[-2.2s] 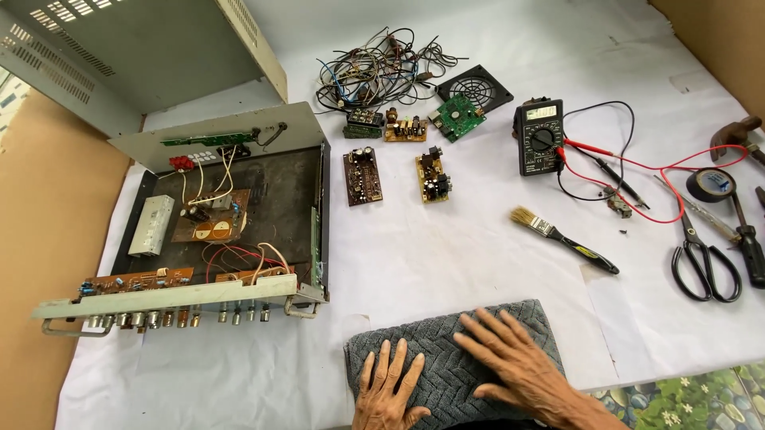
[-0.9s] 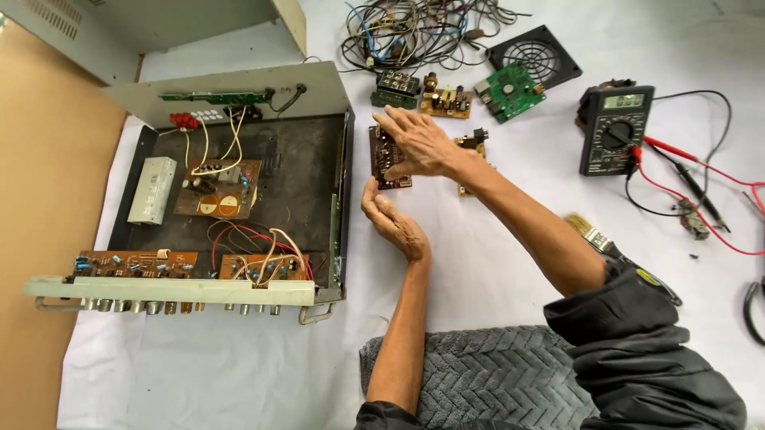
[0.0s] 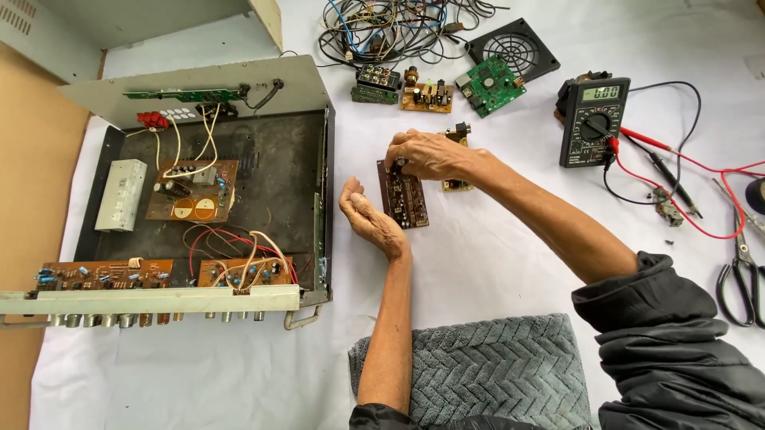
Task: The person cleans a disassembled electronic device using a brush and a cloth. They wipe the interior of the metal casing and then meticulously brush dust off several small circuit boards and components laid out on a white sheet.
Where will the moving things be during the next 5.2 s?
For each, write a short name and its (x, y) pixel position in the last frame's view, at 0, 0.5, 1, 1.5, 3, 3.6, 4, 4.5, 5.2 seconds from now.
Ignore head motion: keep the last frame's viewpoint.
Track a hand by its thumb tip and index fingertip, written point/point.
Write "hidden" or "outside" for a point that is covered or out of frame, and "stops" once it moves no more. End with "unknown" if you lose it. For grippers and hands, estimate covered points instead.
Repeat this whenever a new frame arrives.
small orange circuit board: (427, 93) (420, 95) (421, 133) stops
black RCA jack block: (375, 85) (375, 85) (375, 85) (370, 97) (361, 147) (377, 143) stops
green circuit board: (490, 86) (490, 86) (490, 86) (490, 86) (490, 86) (482, 93) (479, 94) (495, 133) (498, 133)
right hand: (405, 166)/(388, 167) (438, 101)/(428, 88) (406, 111)/(401, 98) (384, 108)/(384, 78) (344, 139)/(356, 112) (459, 89)/(478, 51) (468, 112)/(475, 62) (481, 120)/(489, 85) (493, 99)/(506, 81)

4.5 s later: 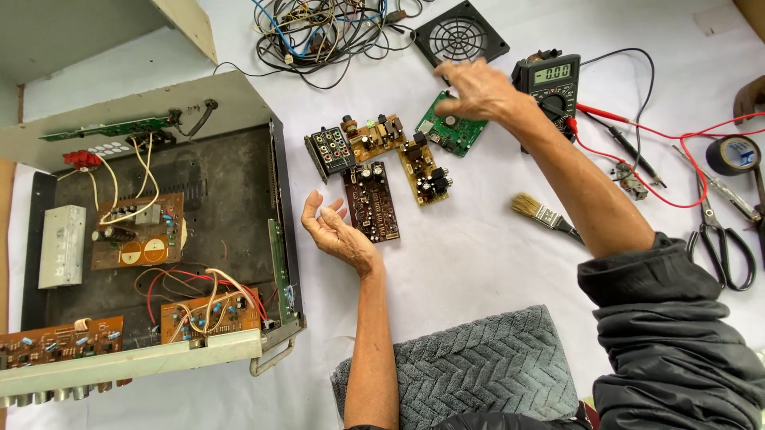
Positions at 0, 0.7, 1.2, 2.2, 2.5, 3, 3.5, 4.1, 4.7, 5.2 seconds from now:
black RCA jack block: (330, 152) (330, 152) (330, 152) (314, 154) (321, 147) stops
right hand: (436, 111)/(440, 73) (447, 87)/(457, 66) (381, 137)/(376, 123) (329, 170)/(296, 133) (335, 183)/(311, 146) (428, 202)/(406, 170) (415, 195)/(406, 175) (478, 117)/(483, 120) (576, 43)/(561, 83) (565, 70)/(575, 70)

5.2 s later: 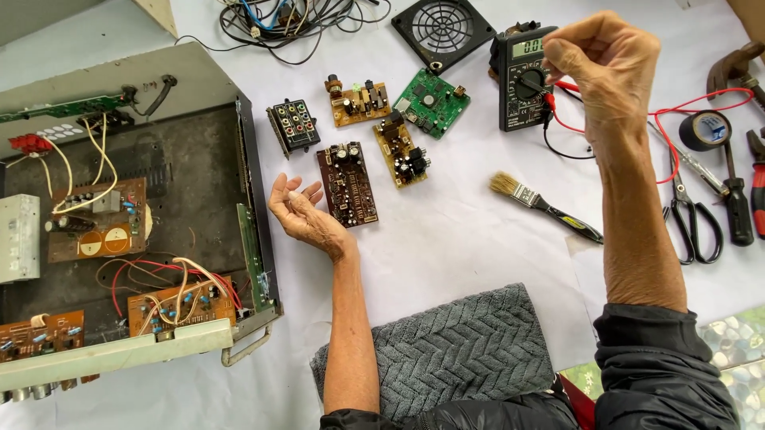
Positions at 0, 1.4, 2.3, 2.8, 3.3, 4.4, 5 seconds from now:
yellow circuit board with black jacks: (402, 150) (402, 150) (402, 150) (402, 150) (402, 150) (391, 159) (381, 178)
left hand: (290, 196)/(284, 178) (290, 197)/(280, 183) (290, 196)/(282, 180) (293, 197)/(289, 180) (290, 195)/(284, 180) (293, 193)/(290, 176) (332, 179)/(335, 158)
right hand: (543, 41)/(552, 41) (488, 354)/(450, 328) (475, 336)/(445, 293) (409, 189)/(383, 111) (378, 227)/(332, 156) (391, 136)/(380, 110) (383, 148)/(377, 137)

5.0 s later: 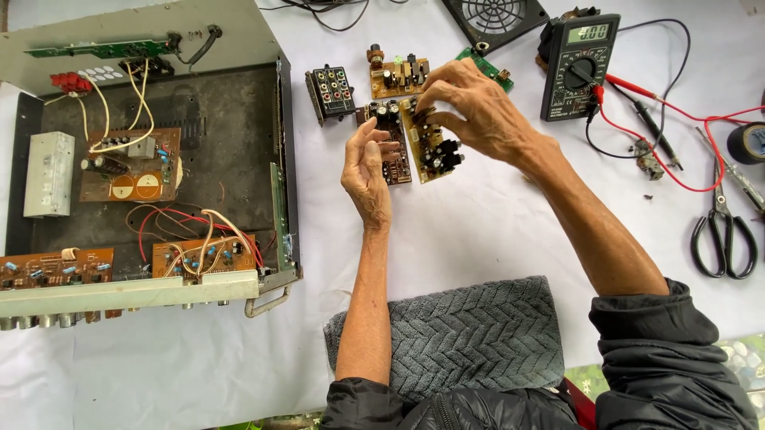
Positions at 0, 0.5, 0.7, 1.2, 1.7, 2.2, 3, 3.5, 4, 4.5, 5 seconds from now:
yellow circuit board with black jacks: (430, 141) (433, 145) (425, 150) (433, 155) (402, 169) (380, 158) (387, 143) (382, 145) (379, 150) (389, 153) (389, 153)
paintbrush with black handle: (579, 201) (579, 201) (579, 201) (589, 187) (484, 91) (490, 69) (468, 81) (444, 110) (427, 134) (456, 89) (462, 79)
left hand: (370, 144)/(374, 124) (367, 141)/(396, 125) (366, 139)/(397, 124) (359, 143)/(395, 123) (344, 145)/(381, 124) (348, 146)/(383, 121) (354, 146)/(387, 121) (355, 147)/(377, 119) (359, 144)/(378, 116) (377, 150)/(388, 120) (381, 151)/(385, 117)
right hand: (424, 119)/(420, 107) (457, 140)/(450, 117) (568, 193)/(575, 176) (610, 199)/(603, 188) (503, 75)/(507, 81) (543, 29)/(536, 31) (527, 27)/(505, 45) (457, 93)/(446, 91) (426, 124)/(420, 124) (496, 55)/(477, 71) (511, 46)/(488, 59)

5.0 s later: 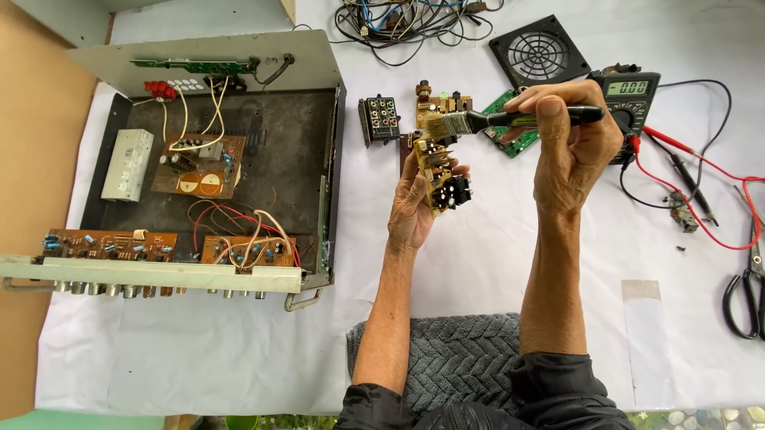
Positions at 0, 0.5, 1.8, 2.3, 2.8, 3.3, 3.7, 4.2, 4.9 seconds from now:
yellow circuit board with black jacks: (441, 174) (441, 170) (437, 173) (427, 171) (428, 168) (432, 169) (429, 170) (423, 175) (421, 176)
paintbrush with black handle: (507, 119) (511, 126) (498, 135) (531, 122) (511, 122) (523, 118) (522, 120) (522, 139) (466, 140)
left hand: (421, 174)/(428, 144) (421, 177)/(434, 150) (414, 170)/(443, 155) (400, 167)/(431, 149) (406, 172)/(411, 142) (410, 175)/(413, 141) (403, 172)/(423, 145) (396, 170)/(432, 154) (395, 170)/(431, 157)
right hand: (552, 97)/(530, 104) (548, 93)/(528, 115) (524, 126)/(511, 122) (562, 98)/(542, 106) (545, 85)/(530, 99) (557, 82)/(541, 103) (554, 83)/(536, 104) (542, 89)/(528, 110) (430, 155)/(439, 146)

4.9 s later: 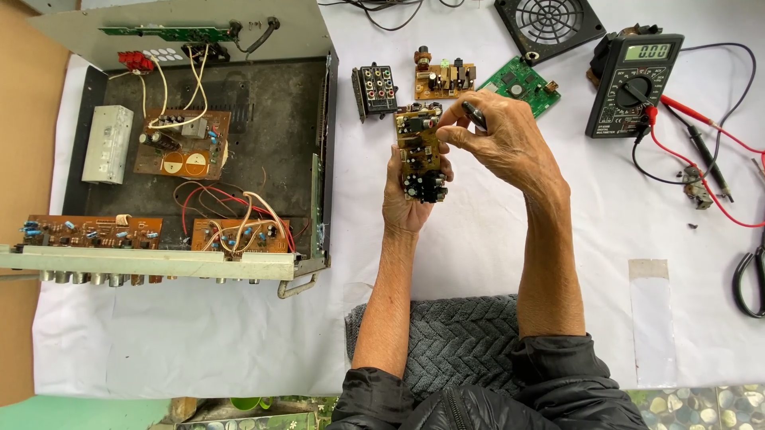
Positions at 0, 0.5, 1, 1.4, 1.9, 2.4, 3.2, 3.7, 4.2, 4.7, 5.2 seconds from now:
dark brown circuit board: (403, 139) (403, 139) (403, 139) (403, 139) (403, 139) (403, 139) (403, 139) (403, 139) (416, 129) (390, 112) (390, 112)
yellow circuit board with black jacks: (421, 153) (423, 153) (425, 151) (420, 146) (427, 150) (420, 150) (390, 152) (377, 150) (390, 150) (425, 148) (424, 139)
paintbrush with black handle: (470, 112) (467, 113) (467, 112) (511, 116) (485, 137) (461, 154) (510, 129) (470, 120) (457, 106) (506, 110) (506, 87)
left hand: (392, 146)/(431, 132) (396, 148)/(431, 127) (399, 144)/(434, 129) (394, 146)/(411, 124) (396, 144)/(416, 123) (387, 143)/(414, 122) (360, 148)/(375, 114) (347, 146)/(375, 125) (362, 152)/(375, 118) (398, 148)/(396, 118) (410, 152)/(409, 121)
right hand: (430, 130)/(440, 120) (431, 132)/(440, 128) (446, 131)/(446, 128) (503, 82)/(503, 113) (506, 124)/(483, 129) (443, 164)/(460, 164) (499, 90)/(504, 118) (461, 83)/(465, 110) (453, 84)/(452, 95) (522, 71)/(506, 100) (490, 83)/(507, 79)

